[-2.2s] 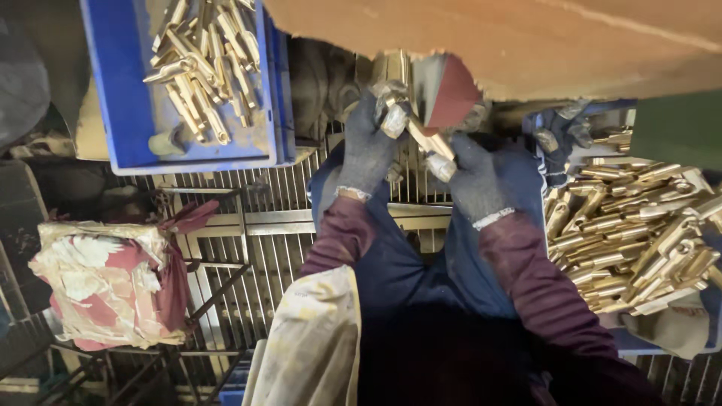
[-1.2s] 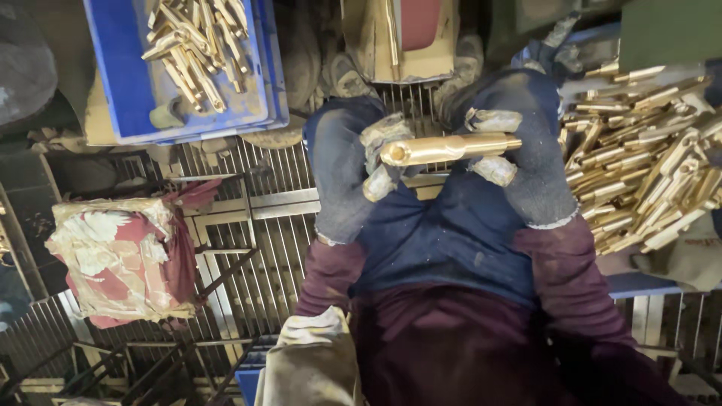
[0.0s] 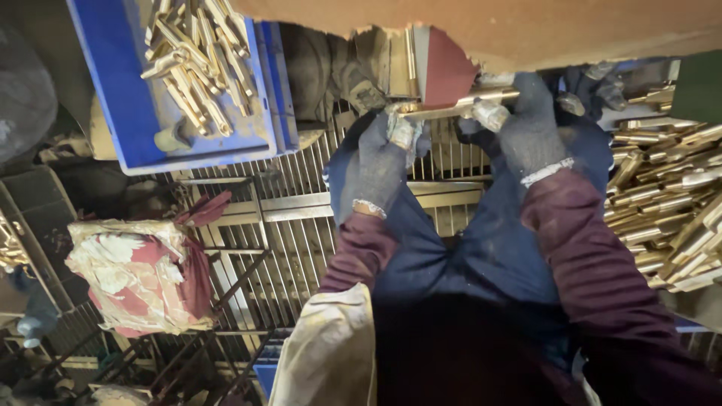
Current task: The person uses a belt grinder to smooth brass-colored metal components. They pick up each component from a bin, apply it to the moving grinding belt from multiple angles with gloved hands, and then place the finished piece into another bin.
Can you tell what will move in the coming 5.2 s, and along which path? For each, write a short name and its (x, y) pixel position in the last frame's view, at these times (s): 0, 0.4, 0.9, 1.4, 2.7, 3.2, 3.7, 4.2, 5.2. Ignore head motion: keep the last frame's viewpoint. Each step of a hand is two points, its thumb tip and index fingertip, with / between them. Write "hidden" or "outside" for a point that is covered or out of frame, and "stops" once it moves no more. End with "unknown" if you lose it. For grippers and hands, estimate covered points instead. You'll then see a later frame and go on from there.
brass lever handle piece: (453, 107) (446, 83) (457, 86) (473, 84) (517, 263) (461, 235) (446, 136) (453, 109) (440, 124)
left hand: (405, 125)/(410, 117) (406, 102)/(414, 92) (413, 100)/(422, 102) (428, 96)/(436, 96) (389, 232)/(397, 211) (450, 232)/(454, 192) (431, 120)/(425, 106) (427, 100)/(437, 90) (428, 109)/(436, 100)
right hand: (479, 104)/(485, 84) (488, 75)/(483, 59) (488, 103)/(495, 76) (491, 98)/(507, 73) (528, 299)/(561, 279) (453, 263)/(457, 225) (429, 169)/(425, 140) (441, 120)/(428, 118) (418, 166)/(421, 137)

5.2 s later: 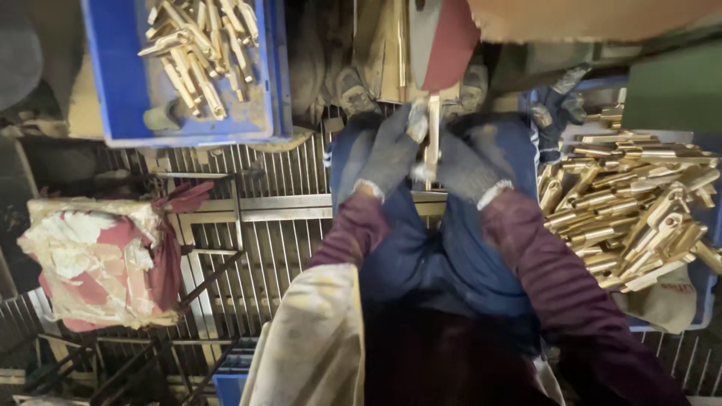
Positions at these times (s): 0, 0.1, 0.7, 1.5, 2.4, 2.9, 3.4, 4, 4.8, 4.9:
brass lever handle piece: (433, 135) (429, 138) (446, 179) (211, 105) (237, 65) stops
brass lever handle piece: hidden hidden hidden hidden (582, 214) (424, 218) (414, 105) (415, 106) (462, 150) (455, 113)
left hand: (426, 118)/(432, 112) (420, 111)/(431, 112) (433, 157)/(446, 146) (207, 129)/(226, 118) (318, 173)/(321, 161) (388, 207)/(400, 194) (392, 84)/(380, 63) (395, 71)/(392, 80) (422, 159)/(408, 135) (409, 129)/(398, 117)
right hand: (413, 170)/(416, 146) (413, 160)/(410, 146) (429, 218)/(425, 198) (611, 163)/(618, 152) (592, 183)/(614, 164) (442, 229)/(448, 206) (425, 133)/(426, 116) (428, 127)/(423, 127) (482, 163)/(492, 133) (477, 124)/(482, 100)

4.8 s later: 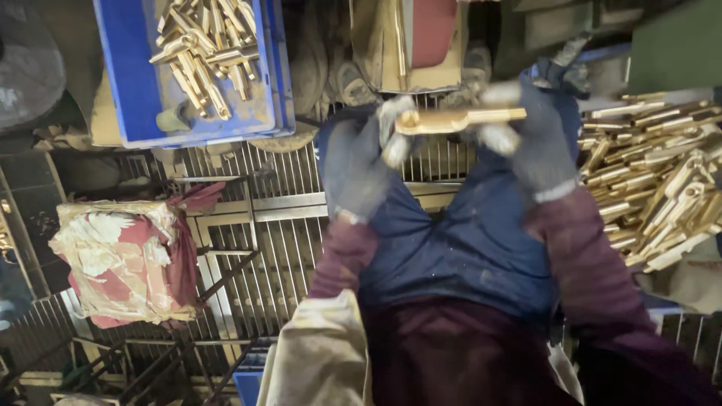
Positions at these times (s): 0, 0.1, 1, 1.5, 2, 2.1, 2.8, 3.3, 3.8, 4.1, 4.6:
brass lever handle piece: (458, 118) (450, 80) (434, 52) (432, 66) (439, 74) (449, 73) (458, 69) (493, 138) (505, 196) (446, 146) (430, 111)
left hand: (413, 130)/(399, 107) (400, 100)/(390, 90) (391, 68)/(396, 67) (397, 74)/(400, 69) (408, 82)/(414, 86) (408, 86)/(414, 87) (420, 77)/(426, 83) (427, 152)/(427, 122) (439, 203)/(444, 161) (433, 145)/(432, 114) (410, 82)/(423, 82)
right hand: (482, 132)/(490, 98) (476, 91)/(479, 64) (463, 47)/(460, 32) (458, 52)/(457, 45) (471, 83)/(478, 71) (470, 79)/(478, 64) (470, 73)/(488, 51) (510, 153)/(533, 126) (508, 217)/(546, 191) (449, 187)/(462, 151) (426, 131)/(418, 127)

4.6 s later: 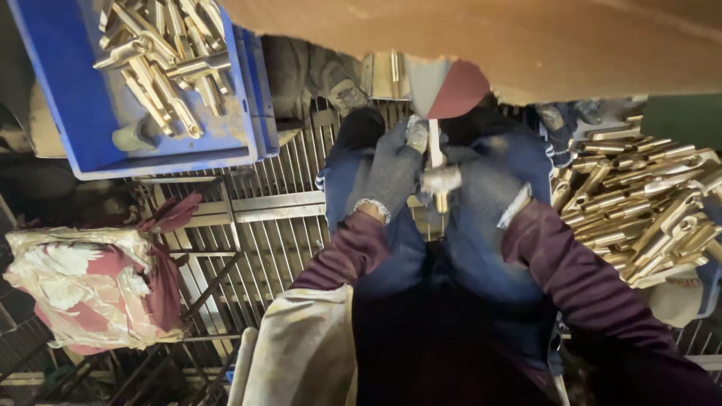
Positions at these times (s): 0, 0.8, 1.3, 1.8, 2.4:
brass lever handle piece: (437, 161) (474, 347) (439, 159) (432, 137) (477, 335)
left hand: (419, 138)/(431, 133) (470, 331)/(486, 290) (429, 140)/(435, 133) (421, 131)/(429, 120) (470, 287)/(487, 258)
right hand: (431, 178)/(421, 169) (448, 348)/(458, 294) (421, 192)/(420, 168) (430, 145)/(418, 144) (462, 385)/(439, 343)

